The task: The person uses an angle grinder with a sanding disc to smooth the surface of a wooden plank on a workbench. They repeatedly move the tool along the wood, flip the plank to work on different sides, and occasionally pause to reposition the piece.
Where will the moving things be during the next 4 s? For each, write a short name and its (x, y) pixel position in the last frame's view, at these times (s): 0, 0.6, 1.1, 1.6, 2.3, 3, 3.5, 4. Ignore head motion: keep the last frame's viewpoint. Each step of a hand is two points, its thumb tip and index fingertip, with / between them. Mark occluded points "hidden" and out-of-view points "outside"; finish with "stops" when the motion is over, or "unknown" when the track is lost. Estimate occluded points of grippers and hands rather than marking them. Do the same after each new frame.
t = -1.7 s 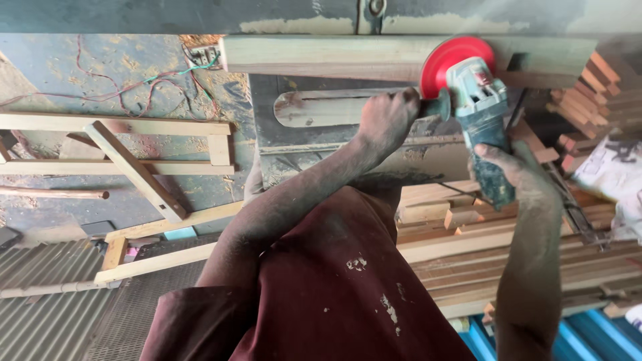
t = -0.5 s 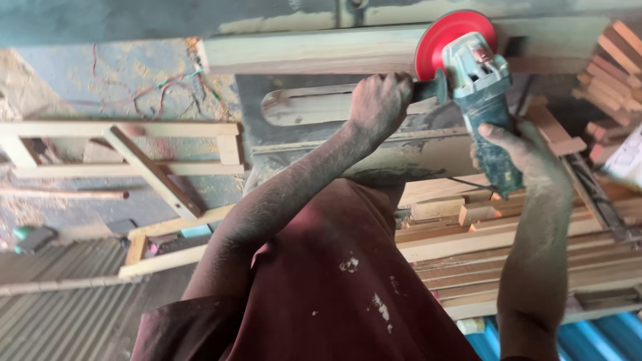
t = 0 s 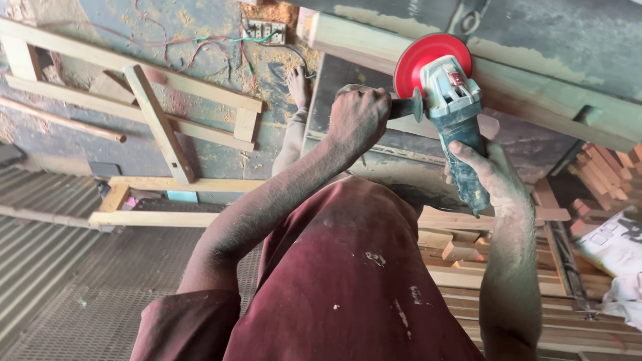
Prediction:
angle grinder with red sanding disc: (452, 114) (345, 80) (390, 103) (500, 135) (432, 119) (564, 171) (408, 102) (599, 173)
left hand: (378, 105)/(374, 105) (282, 84)/(273, 91) (320, 104)/(314, 104) (422, 116)/(419, 111) (370, 109)/(364, 112) (485, 133)/(475, 132) (355, 94)/(341, 99) (524, 131)/(512, 128)
right hand: (454, 145)/(448, 150) (347, 117)/(358, 121) (393, 139)/(398, 144) (499, 172)/(489, 175) (452, 162)/(448, 166) (559, 201)/(539, 197) (437, 152)/(433, 153) (594, 202)/(570, 196)

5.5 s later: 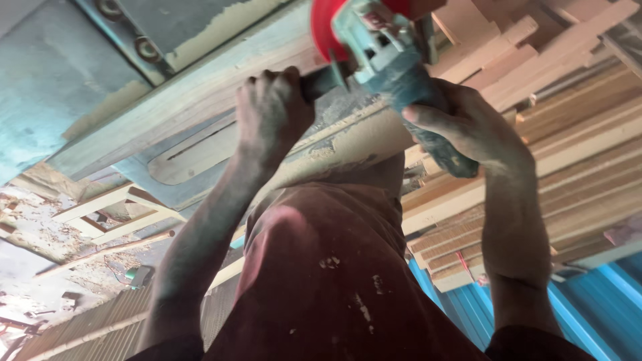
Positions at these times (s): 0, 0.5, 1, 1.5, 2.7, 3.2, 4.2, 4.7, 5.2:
angle grinder with red sanding disc: (393, 70) (463, 77) (405, 88) (305, 135) (449, 82) (457, 79) (241, 134) (394, 74) (449, 68)
left hand: (308, 76)/(301, 87) (369, 77)/(357, 72) (317, 102)/(311, 104) (248, 151)/(242, 157) (348, 91)/(346, 95) (367, 70)/(355, 71) (201, 160)/(196, 171) (303, 92)/(302, 96) (363, 68)/(355, 63)
right hand: (418, 118)/(415, 121) (466, 115)/(455, 112) (414, 129)/(408, 121) (333, 175)/(340, 164) (454, 128)/(452, 128) (460, 120)/(448, 114) (277, 174)/(293, 162) (408, 124)/(410, 125) (456, 112)/(443, 111)

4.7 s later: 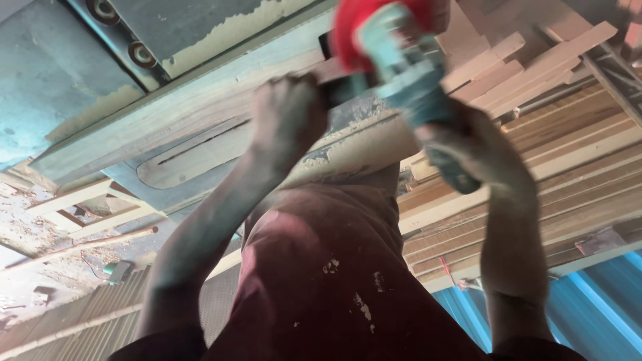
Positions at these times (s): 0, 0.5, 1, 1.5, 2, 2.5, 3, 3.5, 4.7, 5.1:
angle grinder with red sanding disc: (411, 82) (467, 81) (468, 64) (350, 80) (224, 125) (149, 155) (101, 166) (176, 138) (338, 92) (317, 96)
left hand: (315, 94)/(313, 98) (379, 73)/(370, 67) (368, 61)/(363, 62) (274, 100)/(267, 104) (178, 155)/(178, 159) (132, 181)/(136, 188) (103, 193)/(108, 202) (150, 167)/(151, 169) (270, 112)/(262, 118) (246, 123)/(243, 125)
right hand: (424, 136)/(424, 136) (470, 125)/(454, 123) (469, 104)/(455, 112) (363, 119)/(366, 119) (239, 164)/(265, 156) (151, 201)/(182, 174) (95, 212)/(143, 179) (177, 185)/(212, 161) (346, 146)/(357, 141) (332, 147)/(343, 147)

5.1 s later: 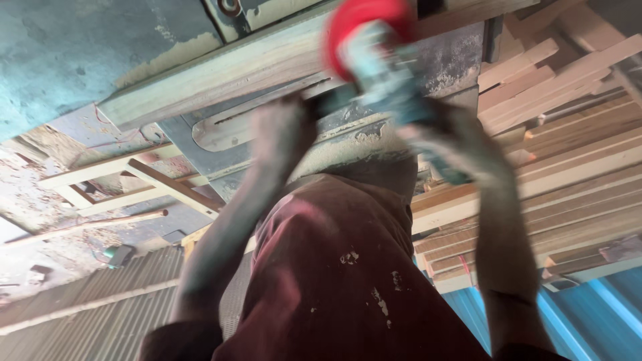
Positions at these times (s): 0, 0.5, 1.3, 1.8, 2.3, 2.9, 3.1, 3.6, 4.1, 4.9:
angle grinder with red sanding disc: (389, 86) (430, 71) (567, 71) (571, 25) (633, 149) outside outside outside (535, 109) (211, 127)
wooden plank with square mortise holes: (306, 48) (306, 48) (306, 48) (306, 48) (306, 48) (353, 16) (354, 15) (341, 14) (330, 32) (304, 54)
left hand: (308, 108)/(304, 110) (337, 87)/(334, 90) (449, 68)/(439, 69) (448, 10)/(437, 2) (396, 54)/outside (379, 44)/outside (385, 54)/outside (365, 36)/outside (335, 80)/(299, 28) (183, 148)/(178, 147)
right hand: (408, 135)/(410, 139) (457, 121)/(453, 130) (558, 120)/(543, 120) (563, 89)/(545, 80) (569, 196)/(577, 180) (586, 226)/(596, 203) (582, 218)/(592, 194) (577, 206)/(583, 188) (481, 180)/(492, 154) (232, 187)/(236, 160)

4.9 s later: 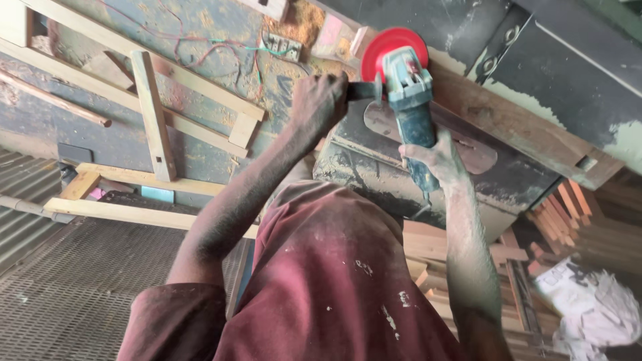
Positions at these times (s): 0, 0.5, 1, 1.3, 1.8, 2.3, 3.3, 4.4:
angle grinder with red sanding disc: (409, 98) (424, 106) (404, 89) (439, 126) (436, 116) (499, 157) (540, 163) (541, 193)
left hand: (343, 88)/(336, 84) (360, 90)/(347, 95) (340, 76)/(328, 81) (375, 113)/(367, 117) (368, 111)/(366, 112) (421, 138)/(416, 139) (460, 141)/(461, 142) (471, 172)/(472, 163)
right hand: (401, 152)/(406, 135) (412, 153)/(415, 142) (398, 139)/(403, 127) (430, 178)/(433, 169) (438, 161)/(433, 160) (499, 191)/(485, 189) (538, 195)/(521, 192) (537, 220)/(524, 214)

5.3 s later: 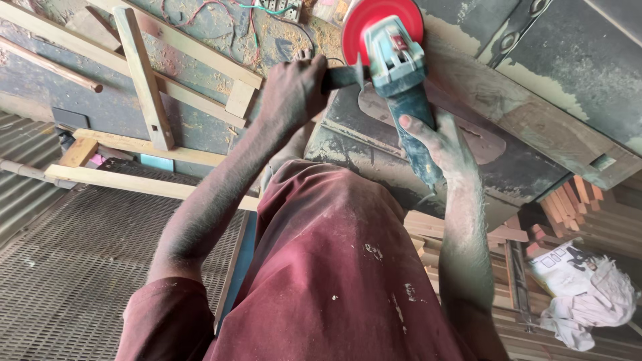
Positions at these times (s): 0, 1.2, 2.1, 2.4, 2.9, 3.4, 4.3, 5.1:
angle grinder with red sanding disc: (399, 78) (560, 166) (495, 119) (607, 195) (476, 117) (555, 182) (445, 89) (554, 156)
left hand: (321, 76)/(316, 73) (487, 133)/(491, 131) (429, 98)/(420, 98) (527, 150)/(519, 149) (407, 101)/(397, 101) (481, 143)/(476, 144) (397, 89)/(382, 88) (477, 122)/(469, 121)
right hand: (406, 121)/(403, 120) (556, 201)/(535, 195) (520, 169)/(504, 172) (603, 222)/(579, 215) (502, 166)/(485, 166) (559, 218)/(541, 212) (484, 150)/(464, 143) (580, 200)/(554, 199)

